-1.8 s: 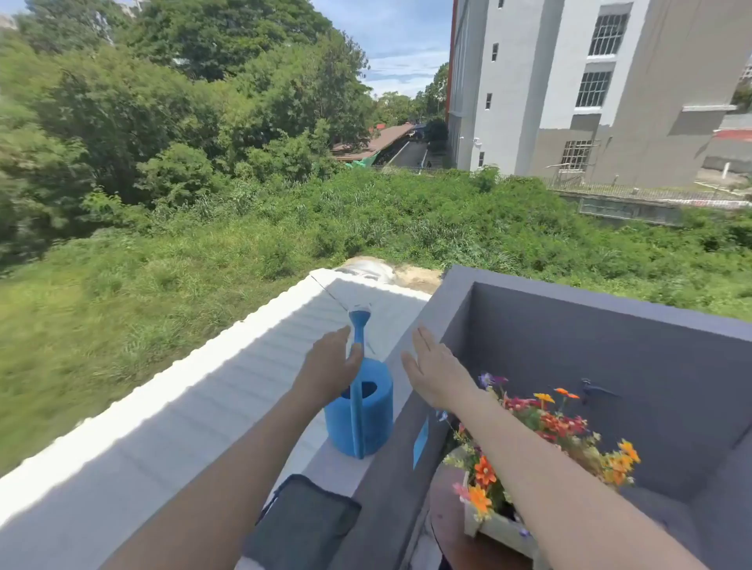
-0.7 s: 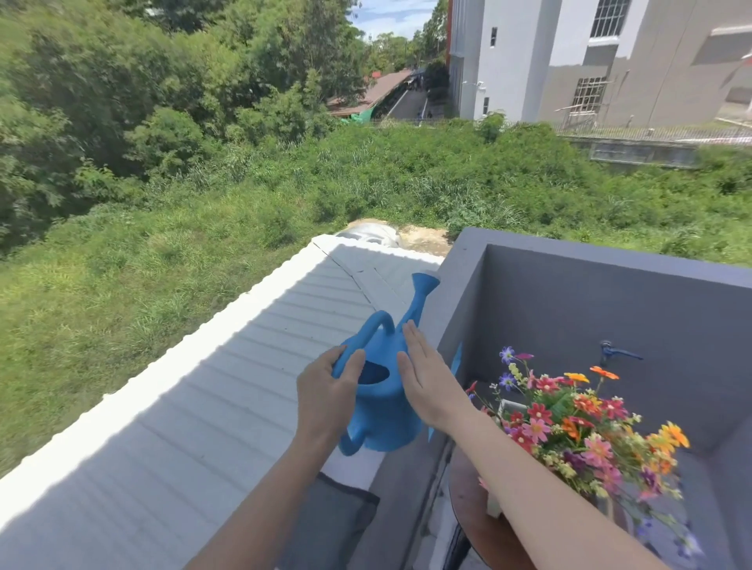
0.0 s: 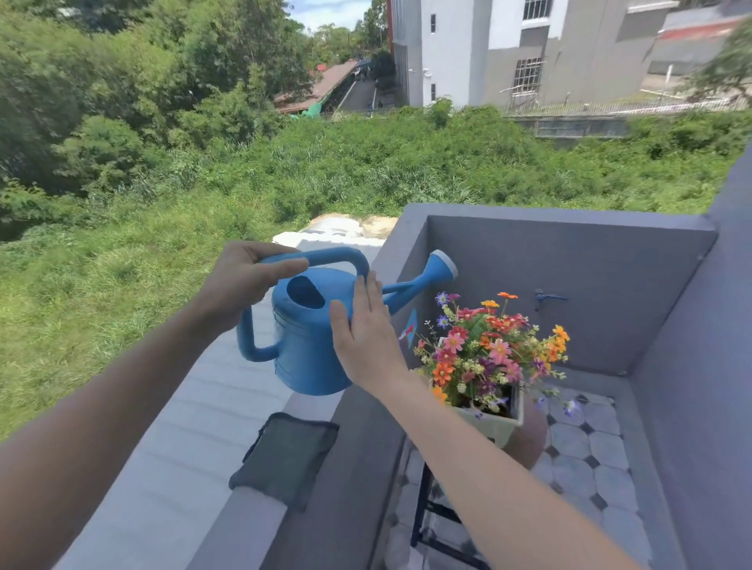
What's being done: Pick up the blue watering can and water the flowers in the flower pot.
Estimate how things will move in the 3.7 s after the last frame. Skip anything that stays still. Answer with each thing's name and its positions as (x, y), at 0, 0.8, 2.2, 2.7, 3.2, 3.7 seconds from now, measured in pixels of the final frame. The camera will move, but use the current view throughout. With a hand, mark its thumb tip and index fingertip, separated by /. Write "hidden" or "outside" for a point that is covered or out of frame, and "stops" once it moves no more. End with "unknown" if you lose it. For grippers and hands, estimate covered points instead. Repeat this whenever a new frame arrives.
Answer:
blue watering can: (320, 329) (303, 313) (312, 318) (320, 338) (323, 325) (340, 325)
left hand: (307, 264)/(313, 264) (333, 253)/(337, 246) (367, 260)/(359, 249) unknown
right hand: (335, 301)/(359, 273) (324, 299)/(356, 287) (318, 302)/(363, 287) (342, 322)/(371, 288) (336, 328)/(359, 286) (353, 323)/(370, 289)

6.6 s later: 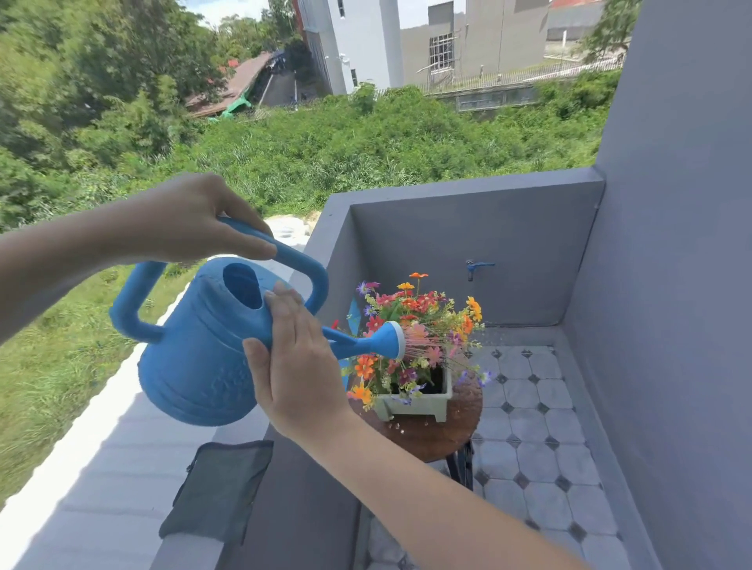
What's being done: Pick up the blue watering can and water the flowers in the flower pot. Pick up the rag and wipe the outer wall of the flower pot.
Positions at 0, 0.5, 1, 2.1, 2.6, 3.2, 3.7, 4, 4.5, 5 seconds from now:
blue watering can: (214, 341) (218, 317) (222, 295) (224, 335) (231, 358) (243, 361) stops
dark gray rag: (219, 490) (219, 490) (219, 490) (219, 490) (219, 490) (219, 490) (219, 490) (219, 490) (207, 491) (330, 461)

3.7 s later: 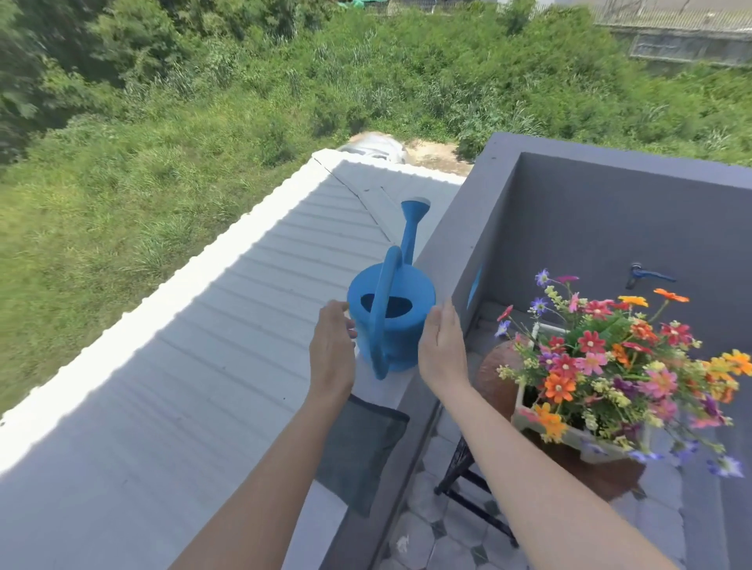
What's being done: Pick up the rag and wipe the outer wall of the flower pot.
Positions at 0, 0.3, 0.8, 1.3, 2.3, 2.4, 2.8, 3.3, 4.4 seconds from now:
dark gray rag: (358, 449) (358, 449) (344, 444) (494, 479) (545, 351) (550, 339) (575, 360) (563, 349) (552, 414)
white flower pot with colorful flowers: (605, 394) (605, 394) (605, 394) (605, 394) (615, 361) (617, 355) (605, 352) (601, 356) (594, 351)
left hand: (334, 309)/(353, 321) (339, 399)/(319, 407) (344, 398)/(317, 421) (478, 433)/(474, 431) (541, 355)/(524, 347) (556, 349)/(526, 334) (577, 371)/(552, 336) (540, 337)/(521, 311) (543, 417)/(556, 391)
right hand: (430, 315)/(444, 302) (381, 407)/(411, 394) (380, 406)/(389, 402) (572, 466)/(569, 464) (633, 383)/(623, 374) (634, 379)/(616, 372) (626, 378)/(606, 374) (595, 386)/(589, 380) (593, 378)/(571, 371)

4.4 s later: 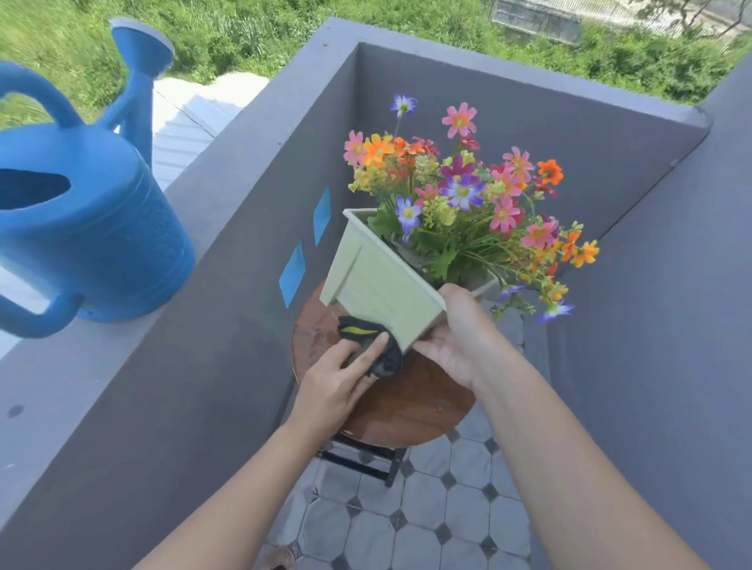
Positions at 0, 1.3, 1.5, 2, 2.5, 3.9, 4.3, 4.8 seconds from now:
dark gray rag: (374, 347) (344, 270) (339, 284) (355, 287) (441, 314) (428, 297) (431, 332) (364, 283)
white flower pot with colorful flowers: (421, 261) (428, 266) (430, 260) (437, 272) (480, 270) (489, 286) (470, 294) (454, 288)
left hand: (378, 353)/(388, 319) (331, 227)/(339, 243) (355, 208)/(355, 258) (378, 255)/(364, 260) (444, 261)/(427, 275) (408, 242)/(408, 255) (406, 276)/(404, 278) (378, 212)/(386, 248)
right hand: (429, 298)/(408, 294) (438, 304)/(415, 304) (466, 299)/(455, 312) (477, 276)/(494, 298) (474, 281)/(488, 300) (488, 314)/(490, 317) (481, 320)/(486, 322) (478, 319)/(486, 316)

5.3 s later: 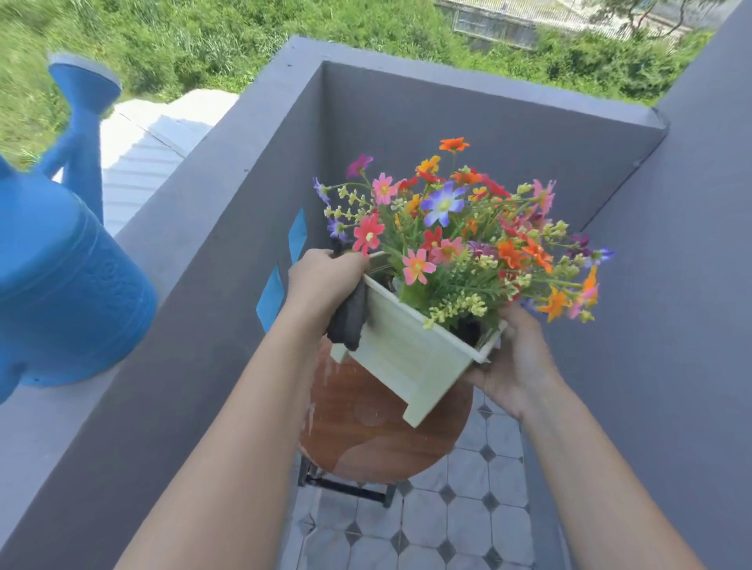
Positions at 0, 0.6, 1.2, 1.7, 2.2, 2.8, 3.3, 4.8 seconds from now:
dark gray rag: (349, 311) (422, 363) (405, 296) (394, 292) (402, 291) (382, 289) (391, 301) (356, 314)
white flower pot with colorful flowers: (429, 317) (458, 307) (472, 308) (475, 306) (478, 301) (466, 288) (457, 287) (444, 314)
left hand: (359, 261)/(353, 277) (402, 286)/(391, 300) (388, 240)/(391, 242) (404, 245)/(410, 220) (407, 255)/(418, 225) (385, 287)/(369, 270) (385, 309)/(383, 309) (392, 268)/(376, 292)
right hand: (488, 311)/(466, 314) (428, 293)/(460, 330) (489, 338)/(505, 338) (502, 332)/(519, 332) (503, 329)/(515, 324) (493, 320)/(502, 316) (481, 323)/(488, 318) (495, 320)/(486, 312)

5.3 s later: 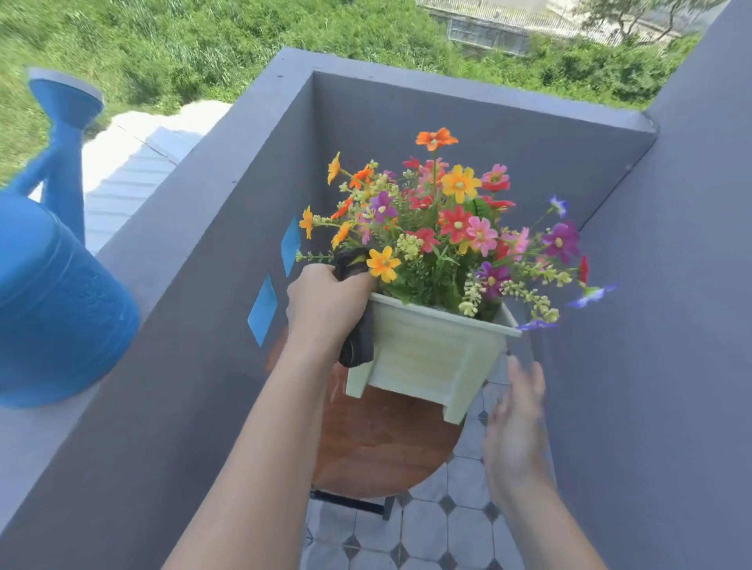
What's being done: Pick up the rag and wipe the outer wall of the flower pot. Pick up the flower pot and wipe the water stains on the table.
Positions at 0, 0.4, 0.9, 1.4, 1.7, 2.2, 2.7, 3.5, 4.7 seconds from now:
dark gray rag: (358, 323) (399, 324) (386, 321) (397, 352) (381, 393) (371, 402) (371, 431) (378, 437) (425, 366)
white flower pot with colorful flowers: (432, 311) (454, 316) (451, 314) (448, 312) (458, 288) (513, 261) (507, 258) (525, 278) (541, 273)
left hand: (372, 279)/(354, 296) (399, 293)/(392, 318) (371, 262)/(374, 289) (358, 283)/(370, 305) (368, 341)/(365, 361) (364, 465)/(387, 422) (424, 510)/(401, 478) (423, 506)/(413, 508) (464, 373)/(459, 359)
right hand: (488, 349)/(518, 352) (446, 298)/(518, 338) (458, 318)/(467, 331) (461, 325)/(477, 334) (502, 309)/(517, 318) (539, 278)/(537, 282) (527, 281)/(552, 288) (540, 294)/(548, 296) (553, 293)/(545, 293)

